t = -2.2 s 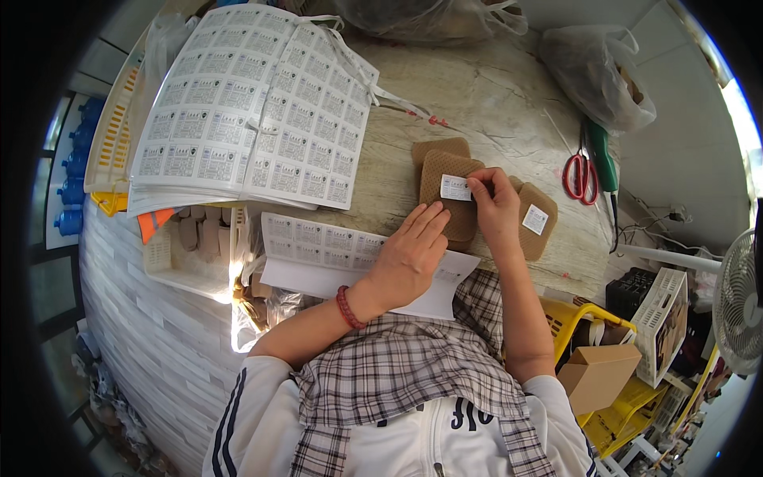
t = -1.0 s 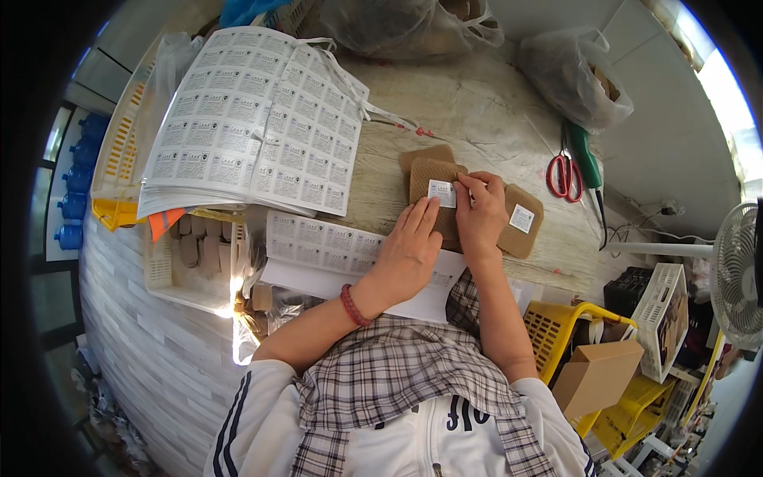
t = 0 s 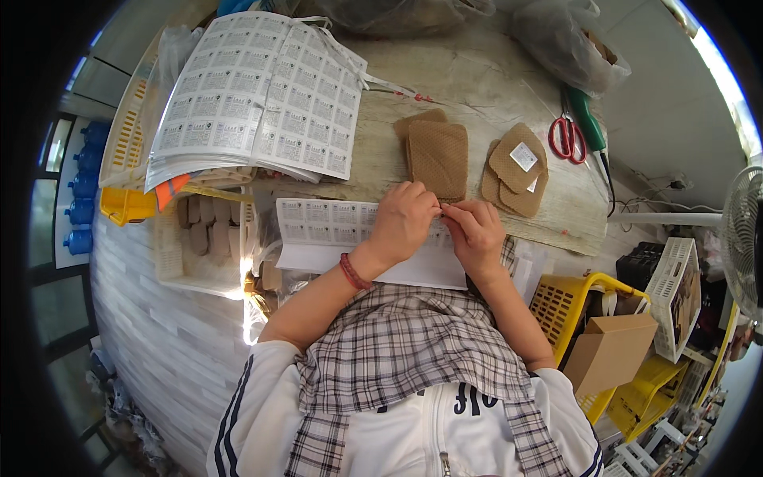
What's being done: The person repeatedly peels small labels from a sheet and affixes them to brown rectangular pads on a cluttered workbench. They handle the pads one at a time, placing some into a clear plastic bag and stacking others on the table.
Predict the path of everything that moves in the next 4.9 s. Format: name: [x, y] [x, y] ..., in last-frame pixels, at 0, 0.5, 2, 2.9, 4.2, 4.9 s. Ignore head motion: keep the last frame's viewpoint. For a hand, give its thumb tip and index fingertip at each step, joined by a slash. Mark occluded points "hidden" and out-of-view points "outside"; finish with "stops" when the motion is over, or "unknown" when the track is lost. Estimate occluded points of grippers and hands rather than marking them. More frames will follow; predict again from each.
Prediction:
folded white label sheet: [372, 242] [376, 252] [386, 232] stops
right hand: [447, 220]/[447, 208] [449, 230]/[451, 223] [460, 147]/[461, 147] [458, 150]/[461, 148] [458, 143]/[461, 133] [465, 139]/[469, 128]

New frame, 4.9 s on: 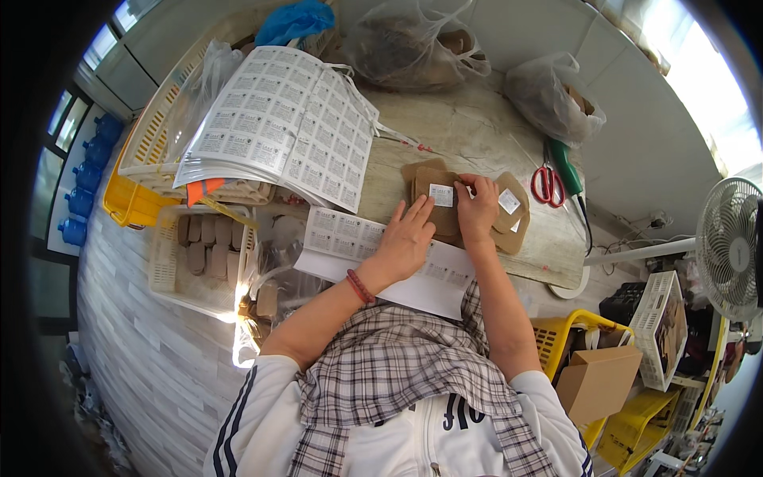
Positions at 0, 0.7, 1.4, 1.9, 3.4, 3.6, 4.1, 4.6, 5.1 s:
brown rectangular pad: [438, 203] [438, 204] [439, 204] [480, 197] [503, 201] stops
small white label: [441, 196] [441, 196] [441, 196] [481, 190] [505, 198] stops
small white label: hidden hidden hidden hidden [429, 264] [444, 242] [459, 198] [444, 201] [443, 199]
right hand: [459, 185]/[462, 176] [466, 189]/[468, 191] [457, 190]/[466, 188] [490, 192]/[494, 189] [442, 273]/[448, 268] [462, 238]/[464, 236] [473, 191]/[472, 193] [458, 192]/[458, 194] [457, 193]/[458, 195]

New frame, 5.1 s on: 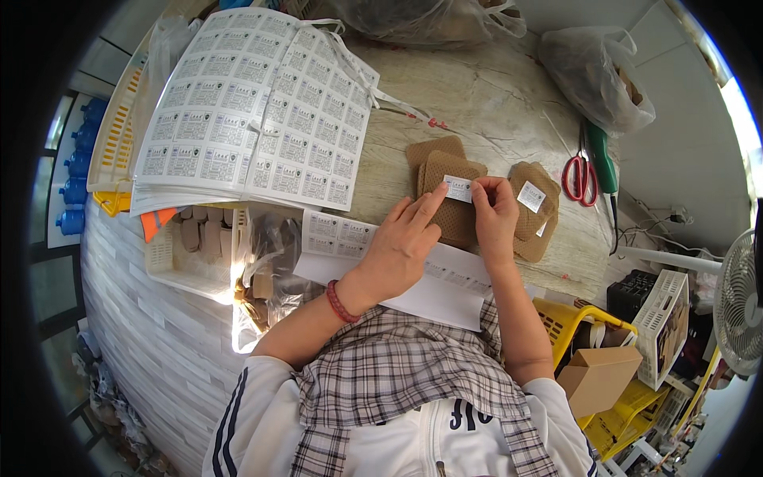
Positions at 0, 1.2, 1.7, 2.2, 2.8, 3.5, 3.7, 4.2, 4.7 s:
folded white label sheet: [395, 268] [395, 268] [412, 271] [413, 285] [414, 285] [418, 279] stops
brown rectangular pad: [453, 196] [451, 193] [533, 194] [533, 201] stops
small white label: [458, 188] [455, 186] [540, 193] [536, 200] stops
left hand: [428, 240]/[426, 240] [428, 237]/[429, 234] [429, 237]/[428, 235] [405, 250]/[406, 243] [402, 249]/[404, 242] [424, 246]/[425, 243] stops
right hand: [475, 184]/[476, 185] [482, 171]/[493, 161] [570, 191]/[582, 184] [449, 254]/[449, 247] [443, 265]/[445, 263] [472, 183]/[472, 184] [469, 185]/[470, 186] [466, 187]/[468, 187] [466, 192]/[468, 181]

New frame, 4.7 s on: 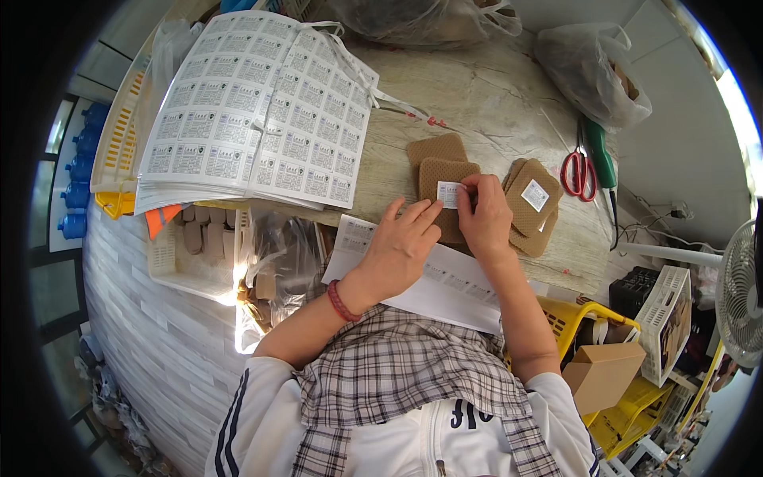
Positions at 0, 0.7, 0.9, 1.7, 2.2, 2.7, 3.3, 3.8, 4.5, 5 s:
folded white label sheet: [418, 274] [418, 274] [418, 274] [432, 282] [435, 287] [444, 285] stops
brown rectangular pad: [448, 200] [445, 199] [453, 201] [526, 193] stops
small white label: [451, 194] [450, 193] [459, 192] [528, 189] stops
small white label: hidden hidden hidden hidden hidden [476, 209] [452, 191] [451, 191] [447, 191] [453, 185]
left hand: [425, 241]/[428, 238] [425, 238]/[425, 236] [426, 238]/[425, 236] [411, 248]/[413, 241] [403, 243]/[403, 243] [410, 243]/[411, 239] [422, 240]/[425, 237] [423, 239]/[426, 235] [423, 235]/[421, 233] [424, 232]/[420, 234]
right hand: [466, 189]/[468, 178] [473, 181]/[477, 179] [480, 185]/[487, 180] [445, 253]/[444, 247] [442, 264]/[444, 262] [490, 210]/[490, 212] [466, 183]/[468, 183] [464, 184]/[467, 183] [466, 182]/[469, 166] [476, 174]/[482, 172]

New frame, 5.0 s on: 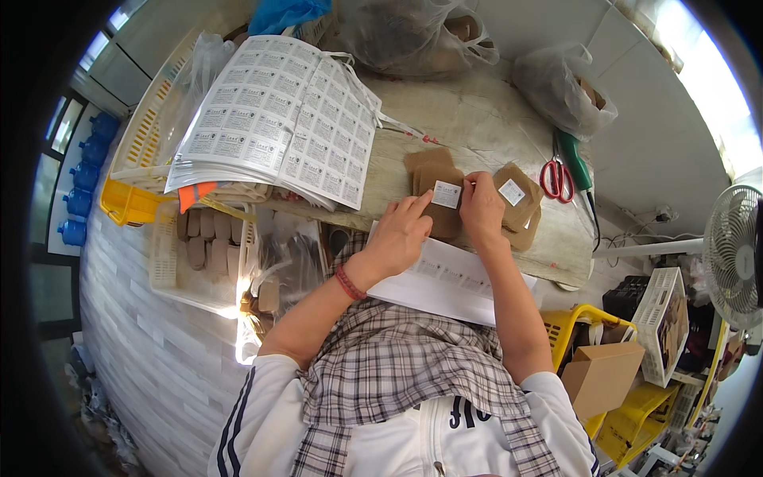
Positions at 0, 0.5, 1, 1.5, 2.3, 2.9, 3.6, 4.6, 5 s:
brown rectangular pad: [444, 202] [509, 208] [513, 209] [513, 209] [513, 209] [513, 209] [513, 209] hidden hidden
brown rectangular pad: hidden [437, 200] [437, 200] [437, 200] [437, 200] [438, 201] [438, 202] [504, 197] [500, 198]
small white label: [446, 194] [513, 205] [514, 205] [514, 205] [514, 205] [514, 205] [514, 205] hidden hidden
small white label: hidden hidden hidden [413, 264] [442, 199] [441, 198] [441, 195] [508, 191] [502, 194]
left hand: [422, 232]/[419, 233] [421, 240]/[421, 239] [399, 241]/[399, 235] [399, 237]/[397, 234] [415, 236]/[420, 228] [419, 232]/[420, 229] [420, 230]/[421, 226] [415, 237]/[413, 235] [407, 239]/[409, 230]
right hand: [465, 182]/[470, 180] [528, 203]/[534, 189] [435, 251]/[435, 246] [430, 271]/[431, 266] [454, 191]/[456, 192] [453, 190]/[455, 190] [458, 187]/[462, 170] [532, 192]/[539, 180] [418, 245]/[421, 236]

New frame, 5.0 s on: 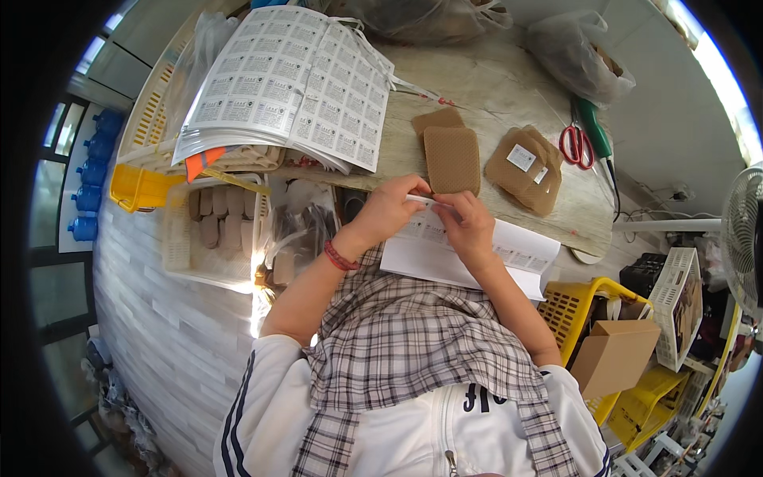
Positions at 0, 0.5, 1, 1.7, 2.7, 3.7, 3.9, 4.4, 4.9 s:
brown rectangular pad: [452, 160] [452, 160] [452, 160] [452, 160] [449, 160] [447, 163] [449, 162] [538, 151] [533, 157]
small white label: hidden hidden [418, 220] [461, 154] [452, 153] [451, 154] [452, 151] [542, 146] [537, 152]
left hand: [424, 202]/[426, 194] [404, 211]/[405, 207] [412, 209]/[417, 210] [438, 194]/[440, 170] [444, 189]/[446, 155] [441, 200]/[448, 164] [438, 202]/[453, 166] [428, 215]/[441, 191] [421, 253]/[446, 215]
right hand: [436, 209]/[439, 199] [433, 213]/[435, 211] [429, 228]/[430, 225] [471, 143]/[473, 143] [464, 146]/[467, 144] [466, 144]/[469, 139] [470, 141]/[473, 139] [568, 150]/[579, 143] [488, 271]/[497, 235]

